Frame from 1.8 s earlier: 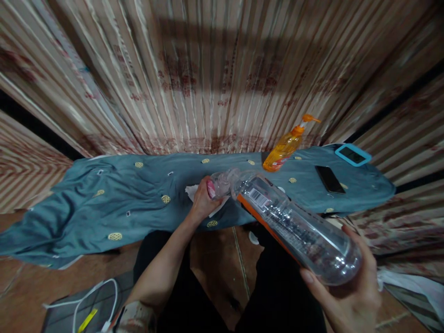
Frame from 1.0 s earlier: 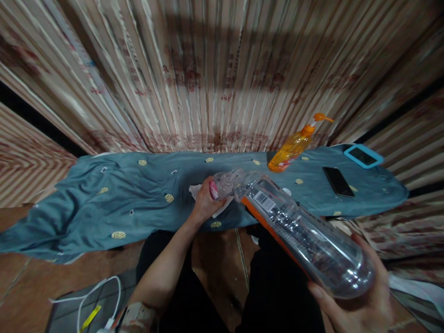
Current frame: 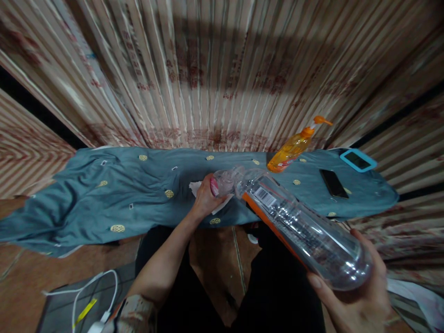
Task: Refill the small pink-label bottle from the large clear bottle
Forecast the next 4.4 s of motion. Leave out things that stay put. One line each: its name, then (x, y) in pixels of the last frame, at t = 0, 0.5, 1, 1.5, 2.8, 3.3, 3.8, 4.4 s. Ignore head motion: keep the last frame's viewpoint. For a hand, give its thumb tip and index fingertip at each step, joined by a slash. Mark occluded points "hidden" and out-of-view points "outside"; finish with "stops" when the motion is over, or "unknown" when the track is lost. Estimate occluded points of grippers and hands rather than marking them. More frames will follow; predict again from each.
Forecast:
right hand: (302, 265)/(359, 233) (304, 261)/(357, 230) (303, 267)/(364, 236) (302, 270)/(368, 240) (299, 271)/(372, 242) (295, 273)/(367, 242) (294, 271)/(368, 239) (300, 271)/(372, 240)

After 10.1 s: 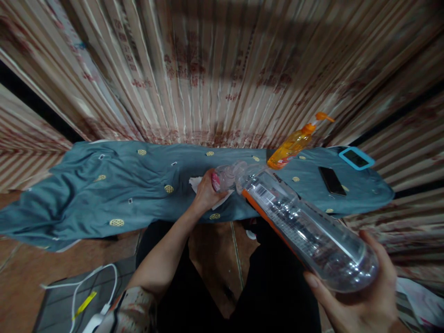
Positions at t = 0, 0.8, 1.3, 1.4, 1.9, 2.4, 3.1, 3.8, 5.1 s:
right hand: (298, 265)/(372, 235) (296, 267)/(369, 237) (297, 268)/(375, 240) (298, 267)/(375, 238) (299, 265)/(377, 236) (298, 266)/(377, 236) (299, 265)/(378, 234) (299, 265)/(382, 237) (303, 261)/(378, 236)

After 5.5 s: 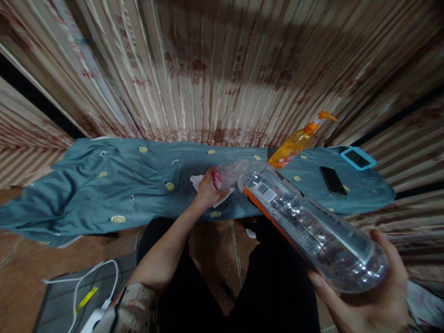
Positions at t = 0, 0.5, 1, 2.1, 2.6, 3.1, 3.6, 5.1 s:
right hand: (305, 262)/(387, 235) (299, 263)/(374, 235) (294, 262)/(369, 235) (294, 266)/(370, 239) (296, 266)/(373, 240) (295, 269)/(379, 247) (294, 269)/(375, 246) (299, 268)/(376, 243)

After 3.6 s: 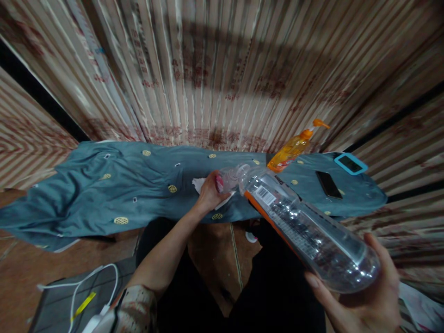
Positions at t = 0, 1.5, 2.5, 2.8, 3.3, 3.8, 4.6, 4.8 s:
right hand: (296, 266)/(370, 240) (301, 266)/(371, 237) (300, 266)/(378, 239) (298, 271)/(380, 242) (303, 266)/(381, 238) (301, 264)/(396, 242) (304, 266)/(384, 243) (305, 264)/(382, 240)

